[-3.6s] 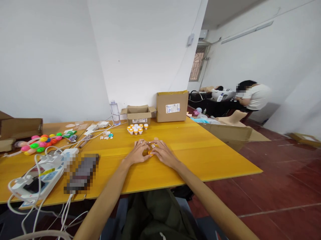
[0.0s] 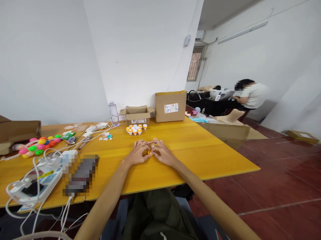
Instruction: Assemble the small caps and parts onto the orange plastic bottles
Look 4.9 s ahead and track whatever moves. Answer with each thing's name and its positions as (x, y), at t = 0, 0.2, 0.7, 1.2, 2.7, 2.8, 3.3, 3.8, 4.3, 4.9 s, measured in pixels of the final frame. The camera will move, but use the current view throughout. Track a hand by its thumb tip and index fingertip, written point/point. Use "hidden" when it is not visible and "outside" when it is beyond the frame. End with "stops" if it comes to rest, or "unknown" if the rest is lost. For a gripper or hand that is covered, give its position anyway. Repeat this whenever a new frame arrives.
left hand: (150, 155)/(151, 154) (150, 155)/(151, 153) (150, 155)/(150, 154) (150, 155)/(151, 153) (143, 149)/(146, 149) (143, 149)/(146, 150) (143, 149)/(145, 151) (148, 150)/(149, 153) stops

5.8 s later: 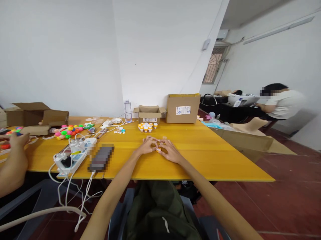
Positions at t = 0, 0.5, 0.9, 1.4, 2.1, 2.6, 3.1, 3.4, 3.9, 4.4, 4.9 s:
left hand: (157, 149)/(158, 150) (157, 149)/(158, 151) (157, 148)/(158, 150) (157, 147)/(157, 149) (147, 136)/(148, 140) (146, 136)/(144, 141) (147, 138)/(140, 143) (148, 139)/(140, 144) stops
right hand: (156, 152)/(155, 149) (156, 152)/(155, 149) (156, 152)/(155, 148) (156, 151)/(155, 147) (156, 153)/(158, 141) (158, 150)/(163, 139) (160, 148)/(166, 138) (160, 148)/(166, 137) (158, 149)/(161, 137) (156, 150)/(156, 139) (156, 151)/(154, 141)

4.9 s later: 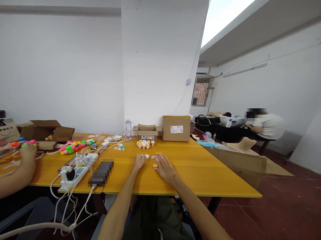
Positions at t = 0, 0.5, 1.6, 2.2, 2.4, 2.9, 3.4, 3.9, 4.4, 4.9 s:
round white lid: (147, 157) (147, 157) hidden hidden hidden hidden hidden (154, 153) (157, 157) (157, 158)
left hand: (147, 157)/(140, 160) (148, 157)/(141, 161) (152, 156)/(153, 155) (158, 168)/(157, 163) (157, 169)/(156, 165) (153, 164)/(154, 163) (152, 165)/(152, 162) (152, 164)/(153, 162) (154, 164)/(153, 163) (154, 165)/(154, 164)
right hand: (154, 167)/(152, 157) (154, 169)/(151, 159) (161, 158)/(158, 154) (159, 159)/(157, 159) (159, 158)/(157, 158) (154, 156)/(151, 156) (152, 157)/(150, 160) (154, 155)/(154, 157) (158, 156)/(157, 159) (157, 157)/(157, 161)

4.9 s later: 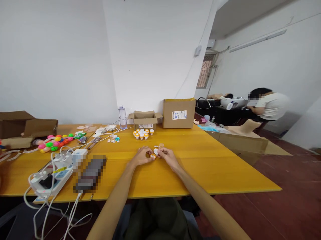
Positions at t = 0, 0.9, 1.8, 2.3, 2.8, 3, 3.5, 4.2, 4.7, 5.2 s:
round orange plastic part: (153, 157) (153, 157) (153, 156) (152, 157) (152, 157) (152, 157) (153, 156) (151, 154) (151, 152) (150, 150)
round white lid: (156, 151) (157, 151) (162, 159) stops
small clear plastic cup: (161, 146) (161, 146) (161, 146) (161, 146) (161, 146) (161, 146) (161, 146) (167, 143) stops
left hand: (153, 159)/(153, 157) (154, 159)/(153, 157) (153, 158)/(153, 156) (154, 156)/(153, 158) (153, 154)/(153, 157) (153, 155)/(153, 158) (154, 156)/(153, 155) (153, 156)/(153, 155) (154, 152)/(153, 153) (151, 148)/(150, 153)
right hand: (156, 151)/(156, 154) (157, 151)/(157, 156) (165, 158)/(162, 157) (163, 152)/(160, 154) (164, 152)/(162, 153) (164, 152)/(162, 154) (168, 149)/(163, 149) (165, 146)/(163, 143) (166, 148)/(163, 144) (165, 150)/(161, 148)

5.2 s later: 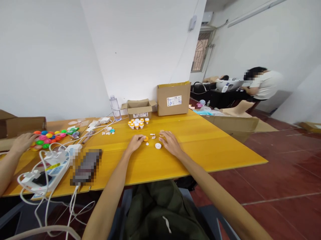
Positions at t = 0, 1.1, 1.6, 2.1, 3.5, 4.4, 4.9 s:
round white lid: (158, 145) (160, 138) (162, 138) (162, 137) (165, 140) stops
left hand: (146, 137)/(145, 142) (146, 137)/(146, 141) (145, 136)/(146, 141) (146, 137)/(147, 141) (145, 142)/(147, 142) stops
right hand: (159, 138)/(156, 136) (159, 136)/(157, 136) (162, 135)/(159, 136) (163, 133)/(161, 134) (180, 125)/(177, 123) unknown

